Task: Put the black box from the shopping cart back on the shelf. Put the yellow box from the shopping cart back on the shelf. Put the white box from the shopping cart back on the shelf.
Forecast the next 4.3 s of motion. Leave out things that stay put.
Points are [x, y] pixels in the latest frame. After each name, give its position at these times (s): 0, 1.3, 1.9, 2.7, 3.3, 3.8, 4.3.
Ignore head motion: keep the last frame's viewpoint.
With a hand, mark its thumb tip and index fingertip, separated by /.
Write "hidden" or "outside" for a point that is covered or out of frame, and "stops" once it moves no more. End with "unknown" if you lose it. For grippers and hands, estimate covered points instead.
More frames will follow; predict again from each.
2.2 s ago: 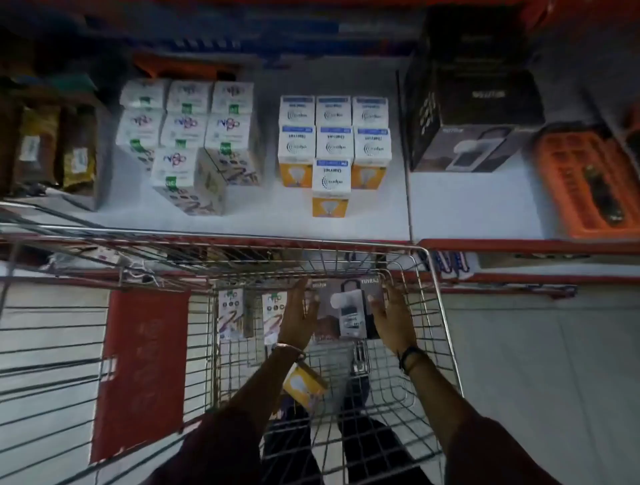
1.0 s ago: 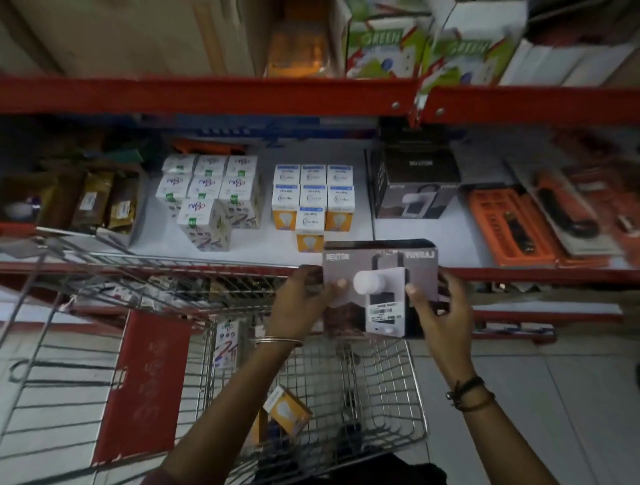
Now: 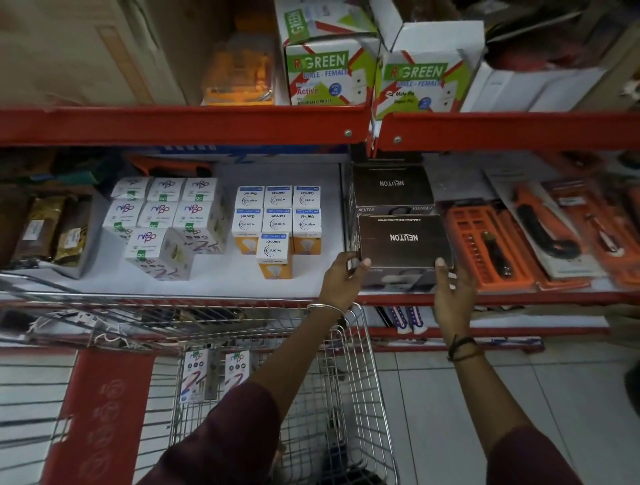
black Neuton box: [402, 250] [424, 250] stops
yellow and white bulb box: hidden [220, 472] [205, 467] [220, 268] [244, 254] stops
yellow and white bulb box: hidden [261, 459] [260, 451] [310, 260] stops
left hand: [369, 260]/[360, 255] [219, 464]/[220, 432] [201, 475]/[210, 431] [216, 284]/[213, 243] [231, 269]/[237, 242] [185, 342]/[185, 327] [202, 355]/[192, 343]
right hand: [437, 260]/[449, 255] [265, 454]/[268, 429] [254, 461]/[265, 417] [310, 277]/[310, 231] [310, 270]/[307, 238] [254, 327]/[258, 310] [215, 365]/[244, 342]

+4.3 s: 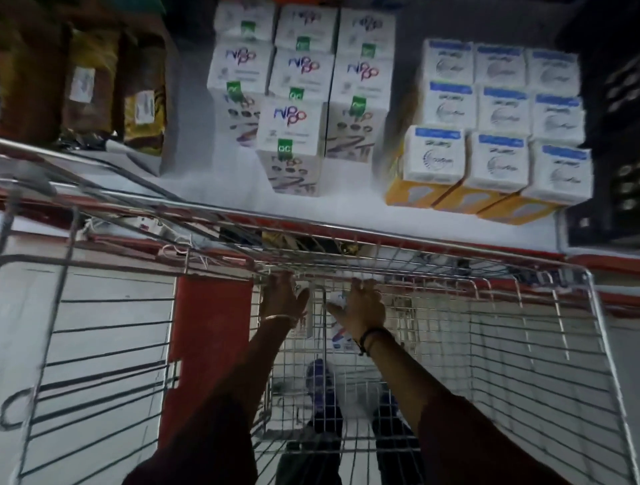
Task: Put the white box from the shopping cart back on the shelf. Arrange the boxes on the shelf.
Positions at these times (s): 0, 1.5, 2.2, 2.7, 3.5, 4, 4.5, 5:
yellow and white bulb box: [545, 182] [545, 182] [545, 182] [545, 182] [545, 182] [545, 182] [537, 183] [522, 182]
white Nippo box: [297, 312] [111, 129] [214, 131] [225, 137] [235, 133] [228, 135] stops
white Nippo box: [342, 322] [435, 146] [353, 149] [356, 156] [351, 152] stops
left hand: [308, 290]/[290, 273] [171, 169]/[73, 115] [241, 161]/[202, 130] [222, 140]/[211, 151] [233, 127]/[246, 149] [301, 168]/[292, 164] [447, 167]/[401, 161] [449, 162]/[416, 166]
right hand: [325, 304]/[353, 279] [384, 182]/[467, 137] [319, 173]/[370, 145] [352, 165]/[384, 177] [365, 139]/[351, 162] [487, 200]/[455, 214] [576, 162]/[512, 197] [540, 173]/[513, 191]

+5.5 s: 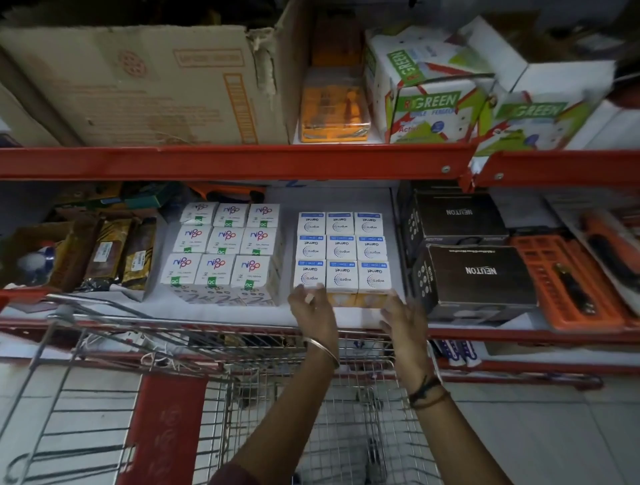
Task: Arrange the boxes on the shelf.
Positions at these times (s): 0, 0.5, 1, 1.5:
black Neuton box: [474, 283] [463, 281] [459, 270] [467, 271]
left hand: [320, 284]/[306, 285] [463, 330]/[458, 279] [438, 316]/[453, 273] [446, 295]/[470, 253]
right hand: [389, 291]/[397, 293] [474, 317]/[495, 266] [486, 305]/[482, 254] [490, 314]/[494, 266]

